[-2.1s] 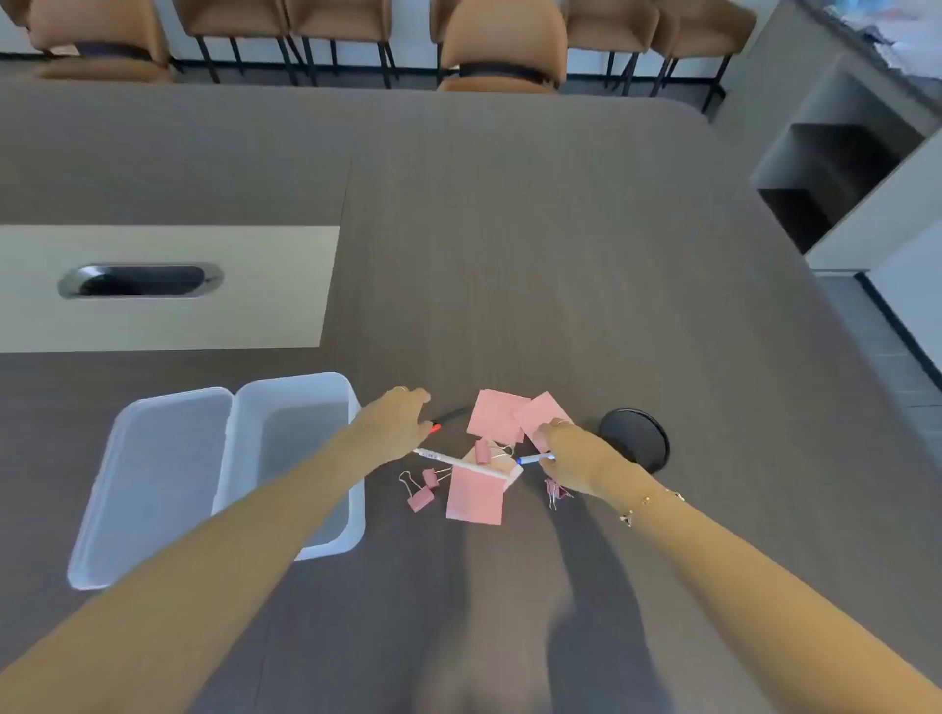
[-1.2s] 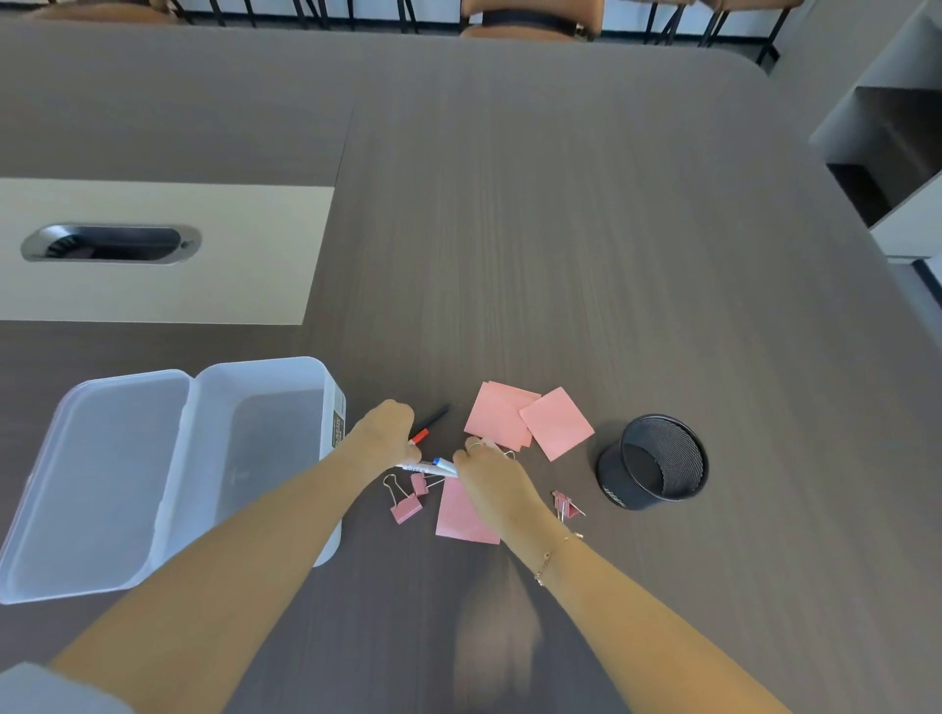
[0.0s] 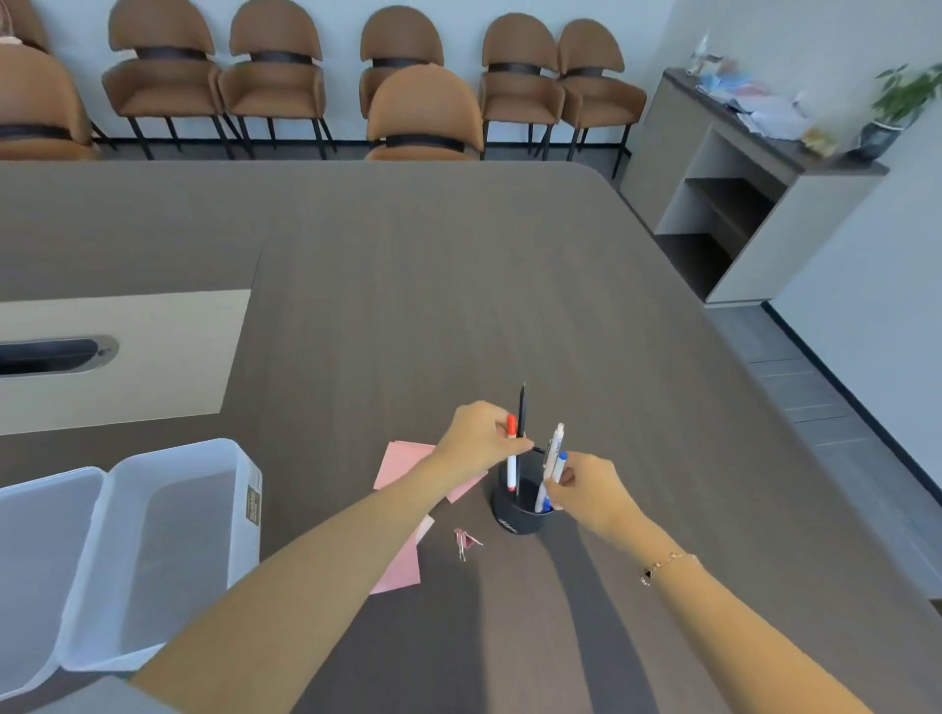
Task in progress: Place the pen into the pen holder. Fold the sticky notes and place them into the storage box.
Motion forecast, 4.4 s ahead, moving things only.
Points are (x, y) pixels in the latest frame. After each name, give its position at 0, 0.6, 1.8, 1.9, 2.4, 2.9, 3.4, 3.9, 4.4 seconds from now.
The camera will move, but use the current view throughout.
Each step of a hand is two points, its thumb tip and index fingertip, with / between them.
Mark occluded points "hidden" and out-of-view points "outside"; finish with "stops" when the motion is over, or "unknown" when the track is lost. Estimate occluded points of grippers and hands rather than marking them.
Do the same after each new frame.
red-capped white pen: (512, 449) (545, 495) stops
black pen: (521, 420) (523, 449) stops
pink sticky notes: (419, 468) (419, 468) (408, 467) (408, 469) (412, 467) (403, 439) (352, 460) stops
pink and cream sticky notes: (400, 562) (400, 562) (402, 552) (402, 554) (394, 528) (359, 469) (354, 474) (365, 472) (365, 469)
left hand: (530, 443)/(509, 454) (492, 443)/(493, 443) (396, 546)/(366, 514) (392, 546)/(364, 520) (368, 509)/(363, 519) (345, 472)/(352, 465) (353, 476)/(329, 455) (344, 467)/(341, 464) (340, 470)/(339, 473)
right hand: (558, 481)/(560, 494) (568, 482)/(559, 485) (411, 463)/(420, 458) (415, 469)/(422, 447) (434, 459)/(435, 446) (424, 439)/(418, 438) (385, 468)/(370, 464) (378, 467)/(375, 469) (379, 464)/(380, 467)

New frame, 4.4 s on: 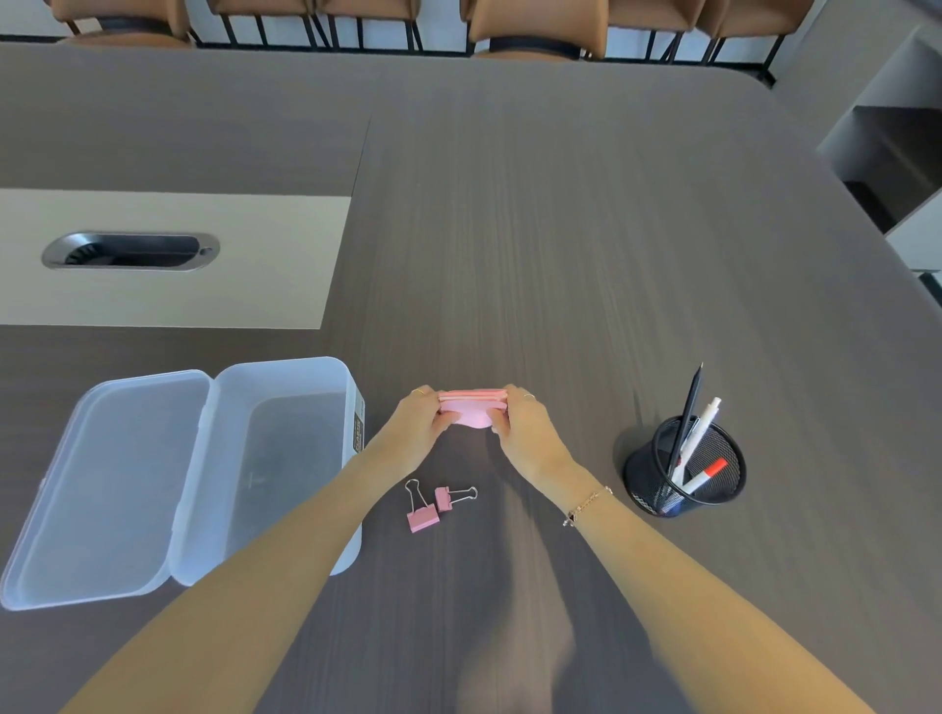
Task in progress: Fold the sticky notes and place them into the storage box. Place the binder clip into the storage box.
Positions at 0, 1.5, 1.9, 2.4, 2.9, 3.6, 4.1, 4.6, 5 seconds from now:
pink sticky notes: (473, 402) (318, 429) stops
pink binder clip: (422, 515) (422, 515) (433, 522) (444, 530) (455, 537) hidden hidden hidden (357, 383)
pink binder clip: (446, 499) (446, 499) (446, 499) (474, 503) (474, 500) (469, 496) (469, 496) (480, 507) (363, 383)
pink binder clip: (591, 513) (591, 513) (591, 513) (582, 504) (573, 485) (558, 481) (554, 475) (556, 477) (485, 415)
left hand: (452, 409)/(447, 412) (427, 395)/(429, 387) (445, 535)/(439, 490) (462, 490)/(468, 495) (465, 489)/(471, 491) (437, 510)/(406, 475) (419, 520)/(432, 470) (475, 494)/(452, 490) (366, 380)/(354, 394)
right hand: (497, 409)/(496, 412) (563, 439)/(551, 405) (540, 453)/(537, 446) (586, 513)/(604, 483) (577, 503)/(586, 493) (563, 502)/(570, 491) (558, 496)/(564, 480) (559, 499)/(567, 487) (504, 433)/(503, 418)

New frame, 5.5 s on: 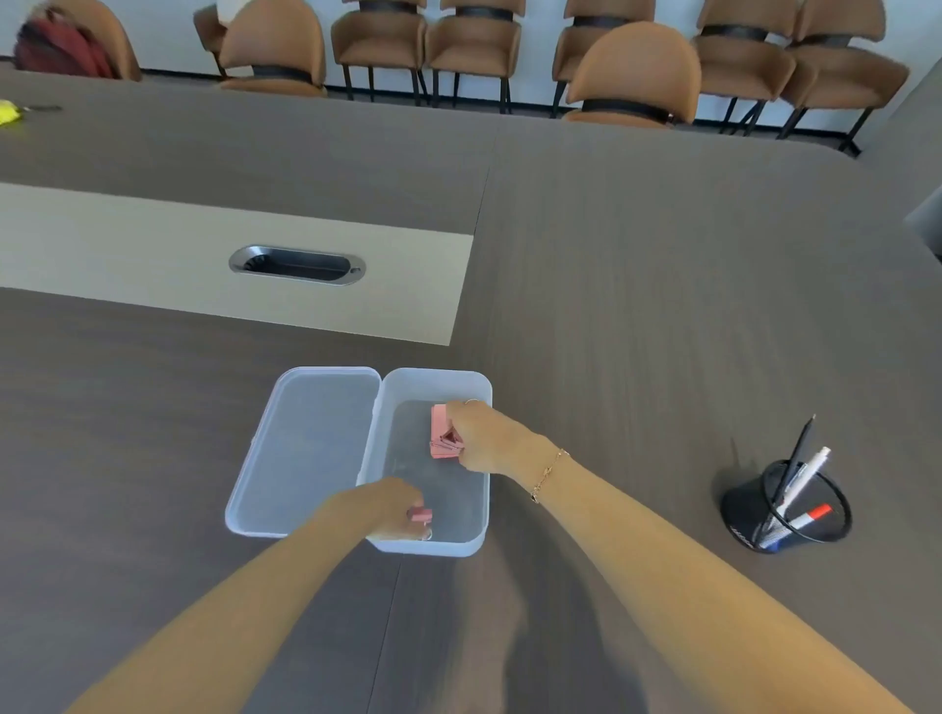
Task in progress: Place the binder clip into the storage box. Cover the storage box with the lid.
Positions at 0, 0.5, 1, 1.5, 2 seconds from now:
pink binder clip: (421, 517) (399, 515) stops
pink binder clip: (447, 442) (436, 505) stops
translucent storage box lid: (305, 448) (305, 448) (303, 449) (326, 418) (429, 451)
left hand: (421, 527)/(405, 536) (284, 416)/(295, 394) (251, 418)/(261, 445) (331, 367)/(352, 382) (424, 445)/(421, 431)
right hand: (463, 448)/(459, 441) (447, 497)/(444, 496) (489, 426)/(488, 405) (504, 419)/(485, 431) (476, 432)/(469, 442)

